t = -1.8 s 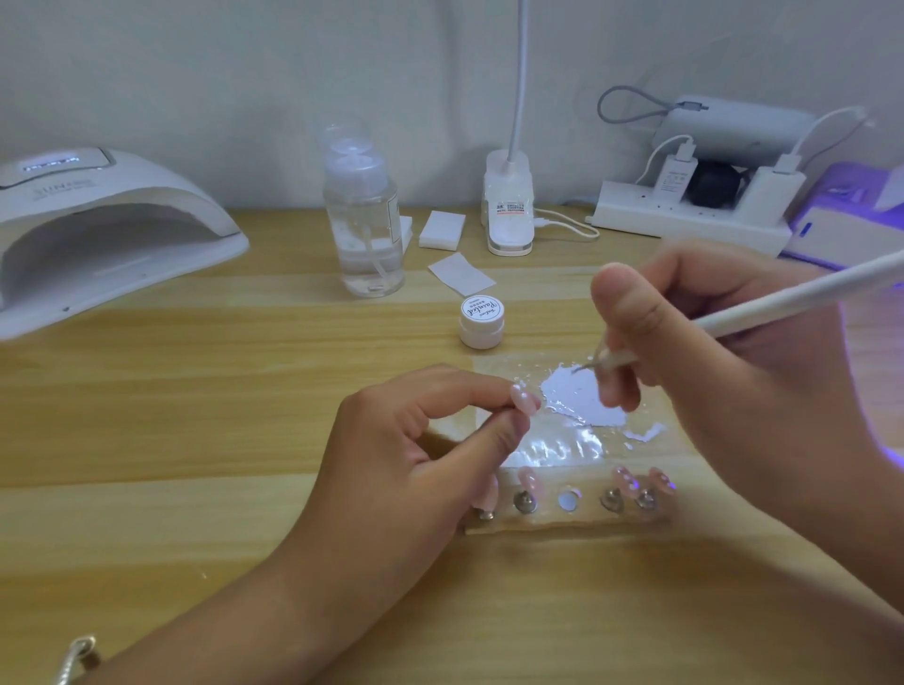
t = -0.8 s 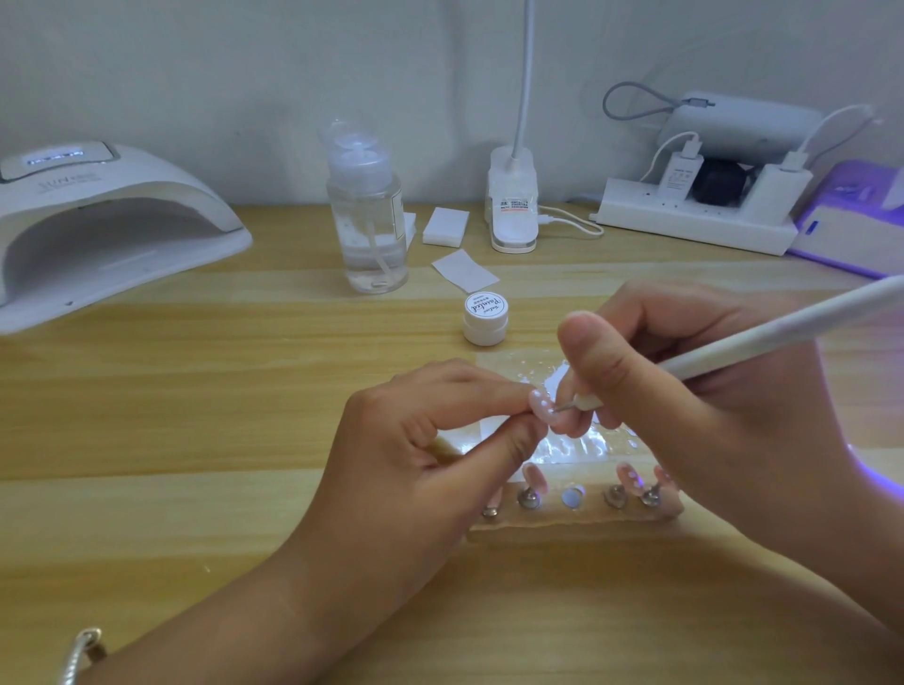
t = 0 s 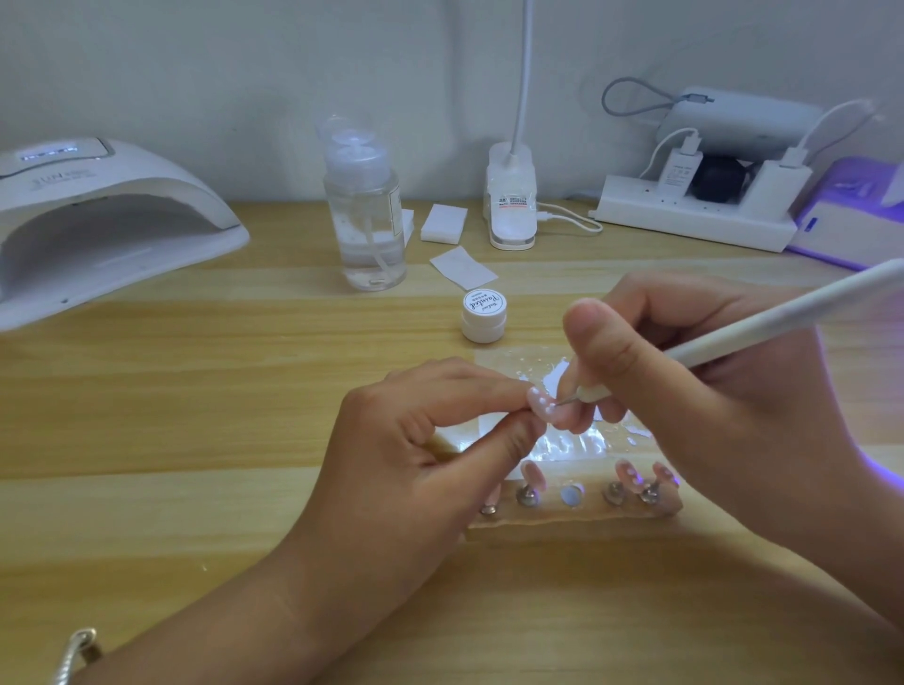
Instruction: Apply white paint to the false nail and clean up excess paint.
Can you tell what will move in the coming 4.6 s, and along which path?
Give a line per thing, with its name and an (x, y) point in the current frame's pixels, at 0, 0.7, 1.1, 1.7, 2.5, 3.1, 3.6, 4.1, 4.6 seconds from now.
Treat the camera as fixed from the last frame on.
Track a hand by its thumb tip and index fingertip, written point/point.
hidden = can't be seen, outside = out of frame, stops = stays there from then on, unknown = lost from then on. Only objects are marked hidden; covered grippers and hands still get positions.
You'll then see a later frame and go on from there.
white double-ended dotting tool: (737, 336) (682, 352) hidden hidden hidden hidden hidden hidden (816, 432)
pink false nail on metal stand: (541, 404) (523, 387) (534, 392) hidden hidden hidden (553, 480) (549, 480) (578, 487)
left hand: (543, 419)/(564, 414) (533, 396)/(461, 373) (544, 413)/(475, 377) unknown
right hand: (567, 300)/(587, 380) (560, 296)/(511, 287) unknown

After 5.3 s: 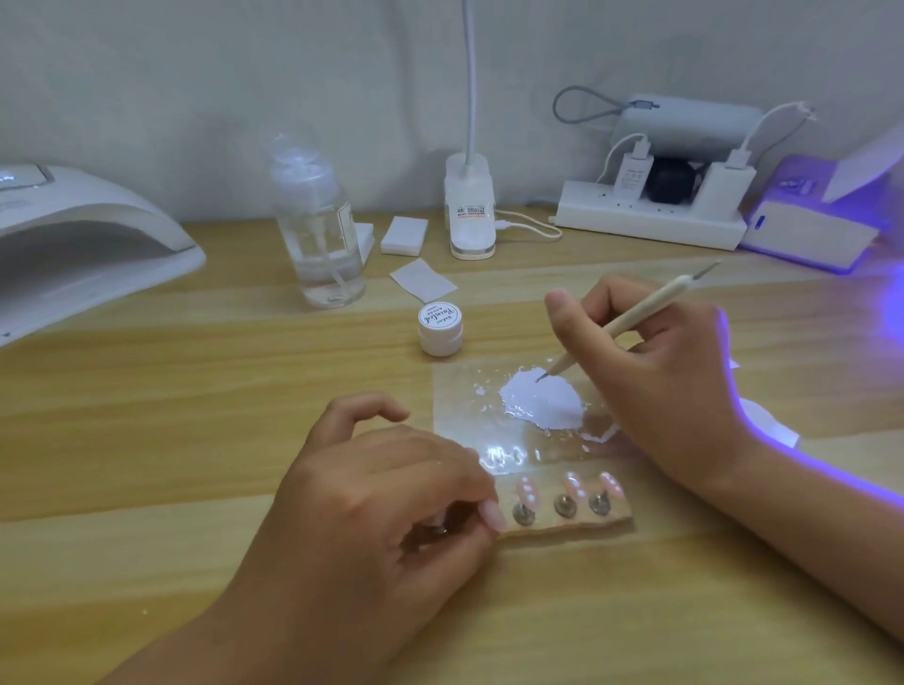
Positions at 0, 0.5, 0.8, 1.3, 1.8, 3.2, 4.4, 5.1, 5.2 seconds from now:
white double-ended dotting tool: (631, 319) (611, 323) (608, 323) (611, 321) (616, 320) hidden hidden hidden hidden
pink false nail on metal stand: (490, 516) (461, 425) (447, 414) (443, 413) (440, 407) hidden hidden hidden hidden
left hand: (496, 497)/(490, 514) (493, 466)/(476, 443) (470, 436)/(467, 418) (455, 436)/(464, 422) (450, 414)/(472, 405) unknown
right hand: (555, 292)/(596, 357) (542, 305)/(575, 362) (538, 304)/(570, 362) (542, 303)/(575, 361) (547, 296)/(574, 356) unknown

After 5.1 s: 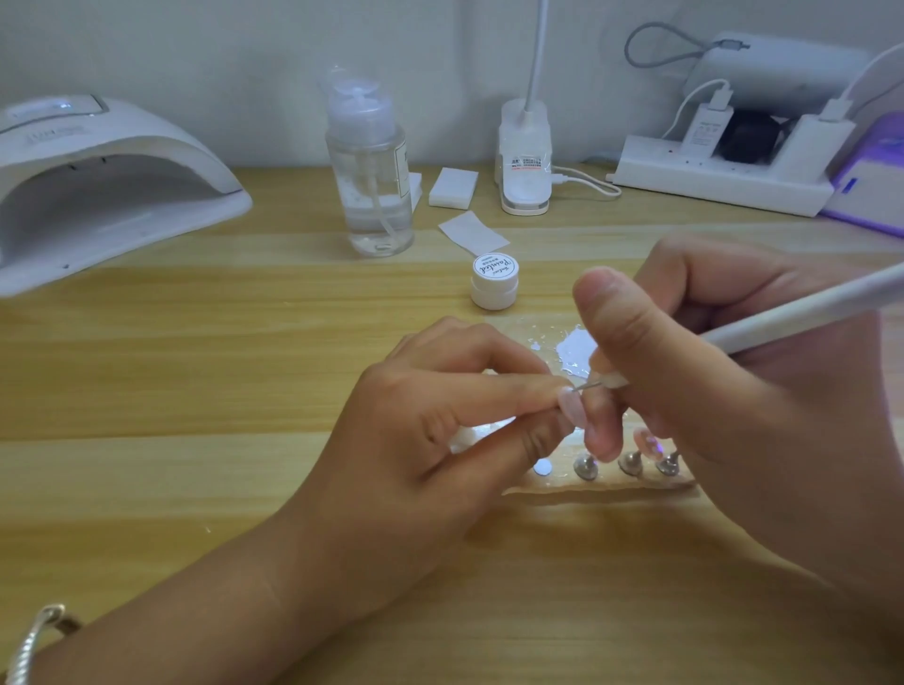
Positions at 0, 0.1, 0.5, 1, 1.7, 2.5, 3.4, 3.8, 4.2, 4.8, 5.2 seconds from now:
white double-ended dotting tool: hidden hidden hidden hidden (724, 256) (756, 230) hidden hidden hidden hidden hidden
pink false nail on metal stand: hidden hidden hidden hidden (538, 365) (548, 380) hidden hidden hidden hidden hidden

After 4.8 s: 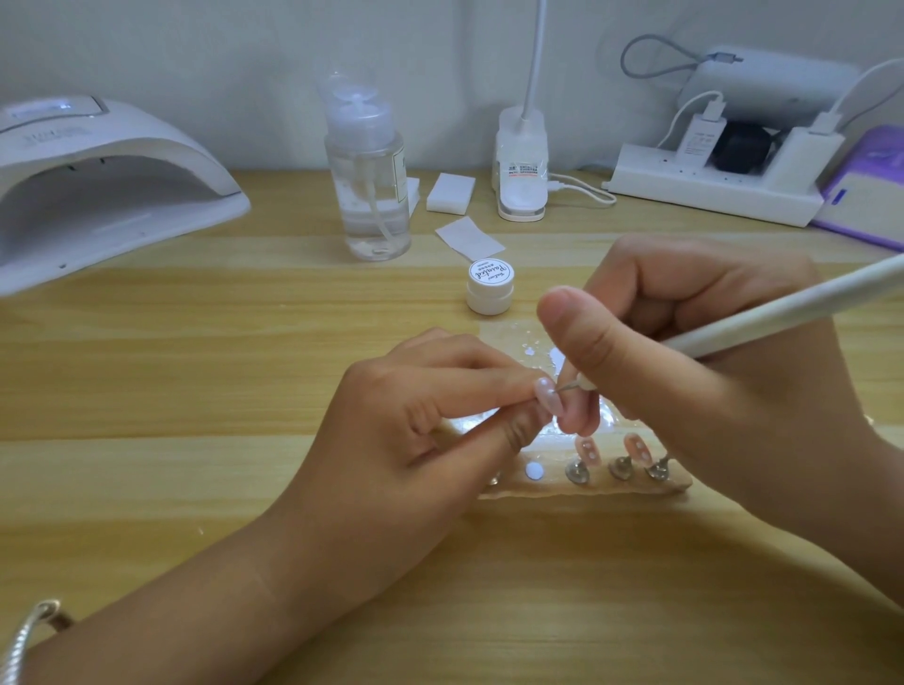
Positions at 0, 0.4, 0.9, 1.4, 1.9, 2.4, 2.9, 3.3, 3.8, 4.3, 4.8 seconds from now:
white double-ended dotting tool: hidden hidden (746, 223) (688, 270) (842, 254) (805, 283) (772, 308) (747, 327) (755, 319) (834, 239) (809, 238)
pink false nail on metal stand: hidden hidden (544, 389) (544, 388) (545, 390) (545, 391) (546, 391) (546, 391) (546, 392) (539, 387) (546, 415)

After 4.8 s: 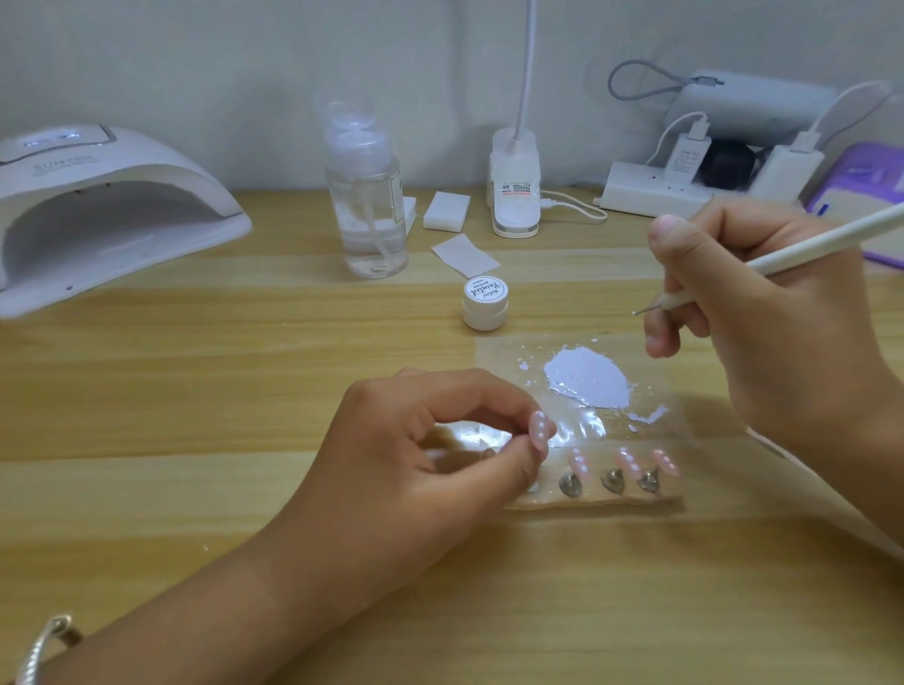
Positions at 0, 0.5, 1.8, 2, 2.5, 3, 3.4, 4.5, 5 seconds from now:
white double-ended dotting tool: (784, 258) (783, 260) (724, 295) (724, 294) (708, 301) (675, 310) (676, 308) hidden hidden
pink false nail on metal stand: (538, 431) (551, 473) (536, 465) stops
large pink false nail on metal stand: (490, 492) (490, 492) (490, 492) (490, 492) (487, 466) (487, 467) (489, 468) hidden hidden
left hand: (548, 437)/(554, 432) (562, 484)/(561, 481) (547, 501)/(534, 482) (503, 512)/(514, 483) (503, 480)/(516, 485) (514, 491)/(504, 488) (512, 483)/(503, 484) unknown
right hand: (655, 218)/(684, 294) (647, 229)/(674, 297) (636, 266)/(659, 342) (637, 264)/(661, 343) (609, 289)/(646, 350) (600, 286)/(621, 357) (602, 283)/(621, 352) unknown

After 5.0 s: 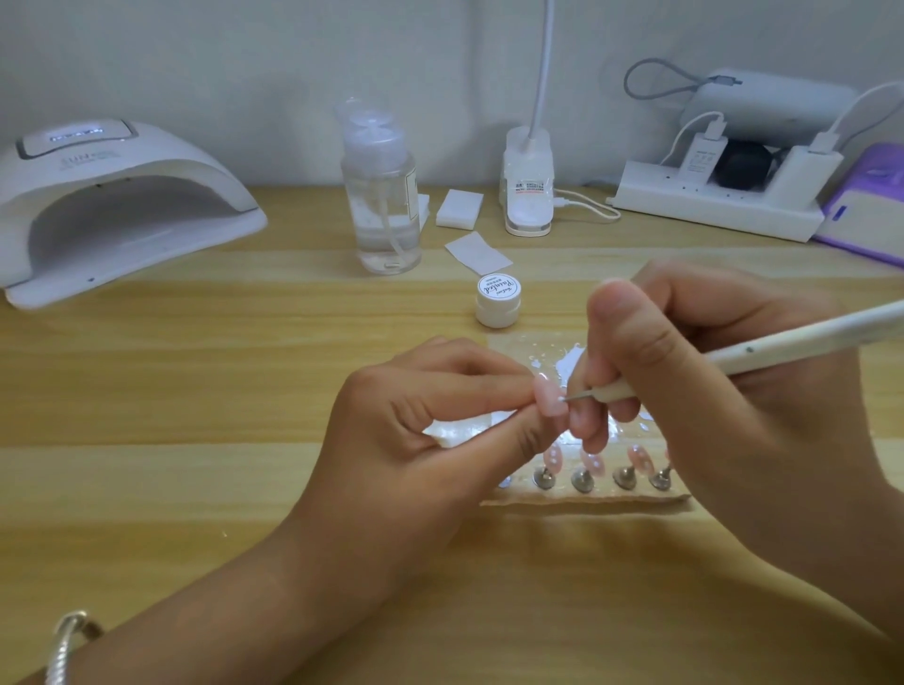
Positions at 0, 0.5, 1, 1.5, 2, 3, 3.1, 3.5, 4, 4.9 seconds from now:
white double-ended dotting tool: hidden hidden hidden hidden hidden (671, 293) (669, 292) (740, 251) hidden hidden

